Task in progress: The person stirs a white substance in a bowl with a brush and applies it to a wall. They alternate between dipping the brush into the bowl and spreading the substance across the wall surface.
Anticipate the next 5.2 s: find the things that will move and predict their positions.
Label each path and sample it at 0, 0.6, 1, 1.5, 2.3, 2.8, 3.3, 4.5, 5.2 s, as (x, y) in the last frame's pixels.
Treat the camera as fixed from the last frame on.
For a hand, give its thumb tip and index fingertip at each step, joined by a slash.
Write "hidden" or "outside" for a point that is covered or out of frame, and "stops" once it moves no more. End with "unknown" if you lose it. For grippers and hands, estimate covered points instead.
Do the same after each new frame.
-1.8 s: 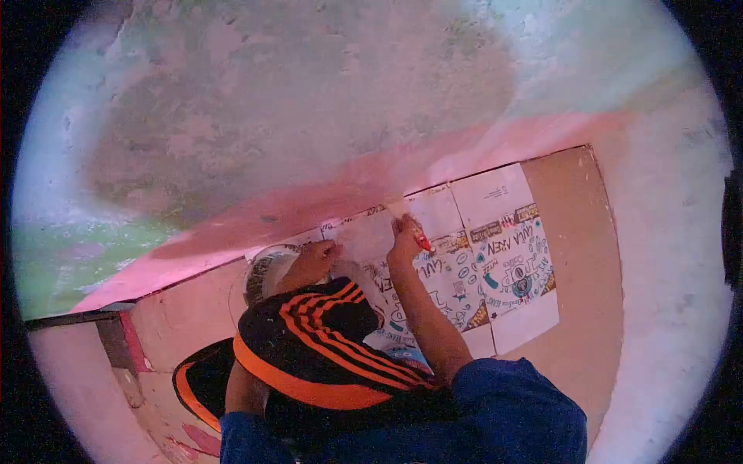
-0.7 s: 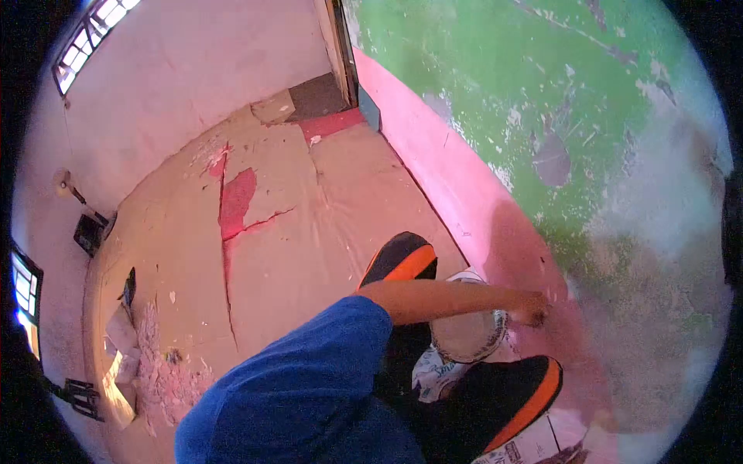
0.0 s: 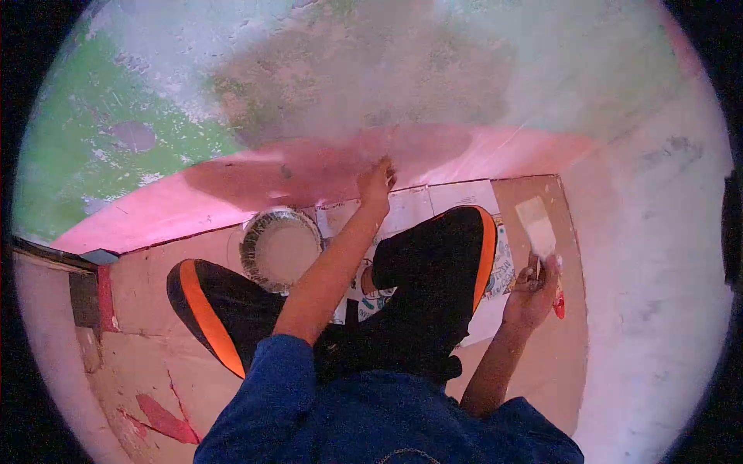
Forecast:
paintbrush with red-tipped handle: (546, 255) (556, 252) (554, 252) (305, 227) (281, 245) (292, 237) (294, 240) (382, 214) (402, 202)
left hand: (388, 160)/(389, 162) (398, 142)/(399, 153) (392, 178)/(389, 188) (148, 259)/(149, 243) (195, 304)/(193, 300) (198, 202)/(201, 185) (244, 214)/(244, 201) (312, 229)/(314, 217) (309, 225)/(309, 214)
right hand: (554, 264)/(553, 253) (564, 263)/(560, 251) (560, 262)/(556, 253) (300, 237)/(301, 231) (280, 248)/(281, 244) (289, 247)/(292, 240) (294, 249)/(296, 249) (382, 210)/(384, 208) (402, 193)/(400, 191)

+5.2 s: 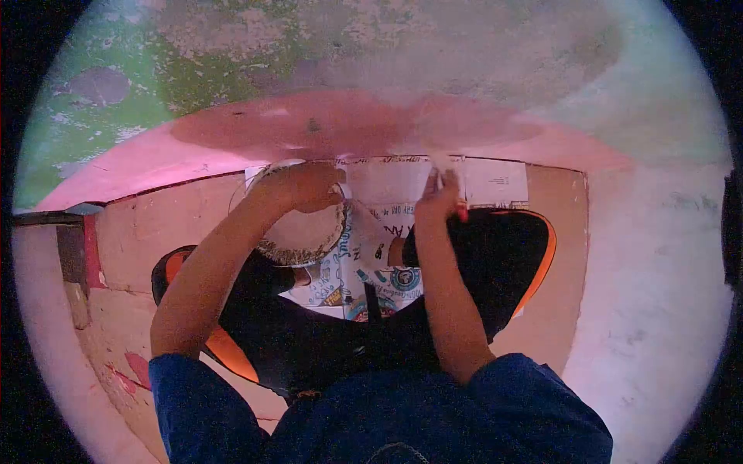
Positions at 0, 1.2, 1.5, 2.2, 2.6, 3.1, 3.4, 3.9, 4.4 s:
paintbrush with red-tipped handle: (447, 180) (413, 169) (528, 143) (416, 148) (419, 159) (389, 152) (305, 212) (302, 210) (349, 202)
left hand: (340, 200)/(340, 183) (339, 187)/(344, 168) (342, 187)/(345, 165) (332, 188)/(348, 172) (317, 182)/(325, 165) (289, 180)/(300, 155) (257, 160)/(260, 137) (237, 172)/(243, 148) (261, 171)/(259, 146)
right hand: (449, 170)/(446, 166) (422, 164)/(420, 161) (514, 158)/(509, 147) (402, 153)/(408, 149) (423, 151)/(418, 142) (392, 153)/(389, 145) (299, 217)/(302, 211) (298, 219)/(300, 216) (352, 194)/(350, 194)

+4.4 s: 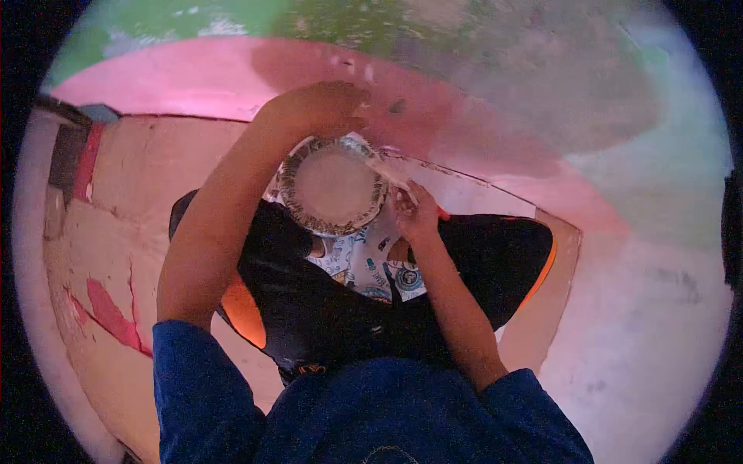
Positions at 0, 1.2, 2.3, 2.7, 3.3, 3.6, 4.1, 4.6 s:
paintbrush with red-tipped handle: (405, 187) (439, 172) (486, 155) (448, 197) (453, 173) (569, 152) (422, 177) (456, 145)
left hand: (366, 123)/(365, 101) (397, 132)/(401, 113) (398, 129)/(409, 117) (393, 133)/(404, 115) (398, 129)/(398, 110) (405, 133)/(410, 113) (381, 130)/(385, 109) (391, 120)/(392, 102)
right hand: (412, 181)/(408, 180) (446, 168)/(440, 164) (493, 158)/(485, 152) (455, 189)/(450, 188) (457, 166)/(453, 164) (575, 169)/(567, 156) (426, 170)/(423, 167) (465, 143)/(457, 136)

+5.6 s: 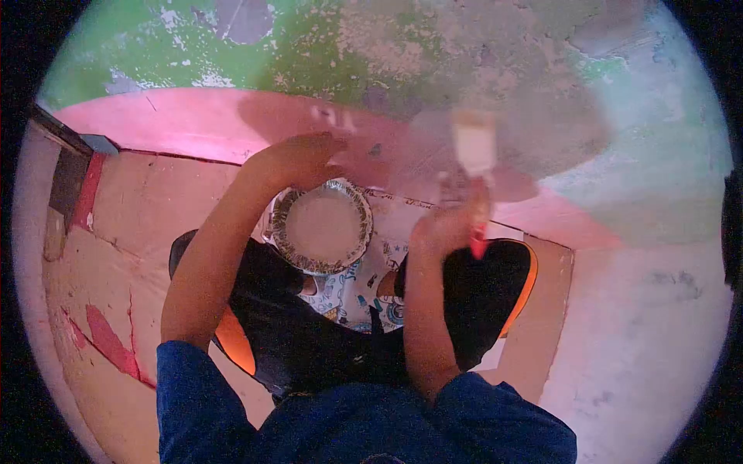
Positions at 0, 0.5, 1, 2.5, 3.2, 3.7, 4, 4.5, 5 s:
paintbrush with red-tipped handle: (478, 180) (448, 169) (350, 184) (391, 195) (367, 178) (353, 184) (372, 199) (331, 233) (363, 179)
left hand: (343, 171)/(347, 150) (338, 169)/(337, 147) (304, 174)/(302, 152) (307, 166)/(308, 147) (317, 161)/(323, 143) (301, 163)/(300, 144) (290, 166)/(289, 146) (301, 179)/(299, 158) (278, 145)/(279, 126)
right hand: (473, 180)/(473, 173) (429, 170)/(431, 165) (343, 188)/(348, 180) (396, 204)/(390, 193) (379, 192)/(369, 176) (358, 188)/(354, 180) (360, 204)/(363, 198) (323, 239)/(331, 232) (373, 177)/(369, 176)

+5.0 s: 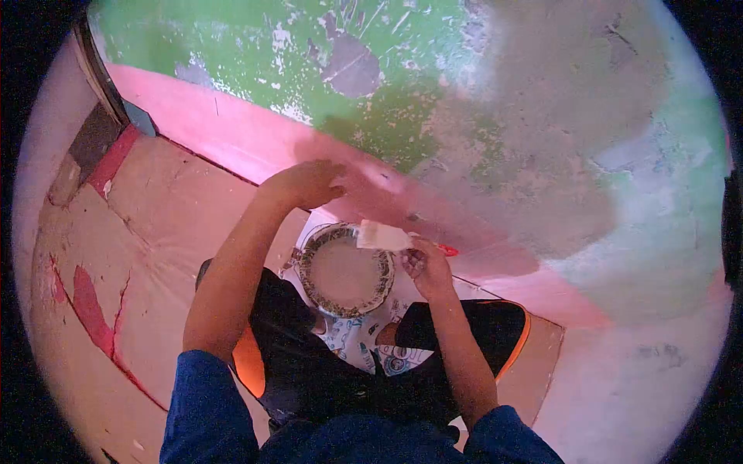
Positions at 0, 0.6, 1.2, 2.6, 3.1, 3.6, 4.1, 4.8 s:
paintbrush with red-tipped handle: (406, 241) (476, 143) (476, 120) (371, 181) (431, 194) (608, 207) (661, 224) (680, 230)
left hand: (345, 194)/(345, 175) (355, 196)/(354, 177) (331, 190)/(320, 183) (334, 183)/(320, 181) (335, 190)/(325, 183) (351, 208)/(342, 199) (385, 212)/(381, 200) (401, 217)/(395, 207)
right hand: (416, 241)/(412, 240) (458, 152)/(452, 130) (466, 116)/(461, 110) (371, 202)/(366, 181) (425, 217)/(429, 192) (600, 204)/(605, 199) (653, 231)/(656, 224) (657, 228)/(661, 222)

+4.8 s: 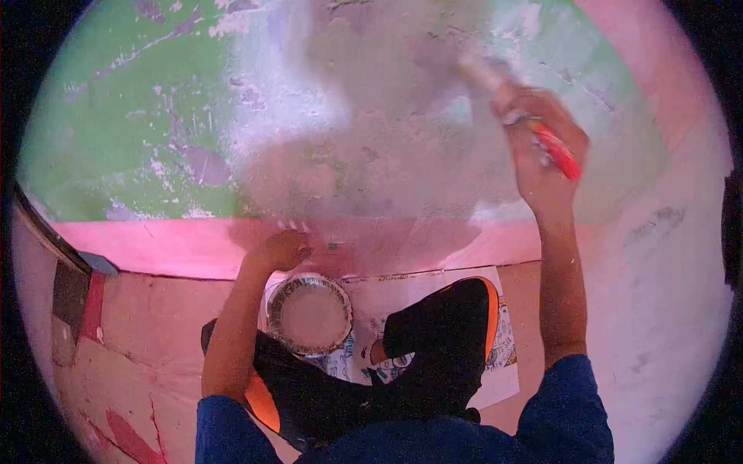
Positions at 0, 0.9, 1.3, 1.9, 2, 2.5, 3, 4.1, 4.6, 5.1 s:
paintbrush with red-tipped handle: (520, 111) (340, 252) (343, 281) (308, 309) (313, 303) (355, 327) (351, 323) (336, 320) (348, 304) (351, 311)
small bucket of white paint: (309, 313) (309, 313) (309, 313) (309, 313) (309, 313) (309, 313) (307, 315) (258, 306) (233, 307) (232, 307)
left hand: (309, 253)/(304, 247) (289, 253)/(288, 250) (275, 264)/(271, 258) (270, 265)/(265, 260) (270, 266)/(266, 261) (285, 284)/(279, 274) (282, 289)/(281, 287) (235, 284)/(232, 265) (187, 272)/(189, 277) (315, 302)/(311, 295)
right hand: (488, 131)/(487, 122) (340, 269)/(336, 264) (339, 278)/(345, 281) (306, 310)/(310, 306) (314, 301)/(319, 299) (361, 350)/(360, 331) (353, 337)/(360, 330) (333, 335)/(339, 340) (339, 312)/(342, 315) (349, 313)/(351, 316)

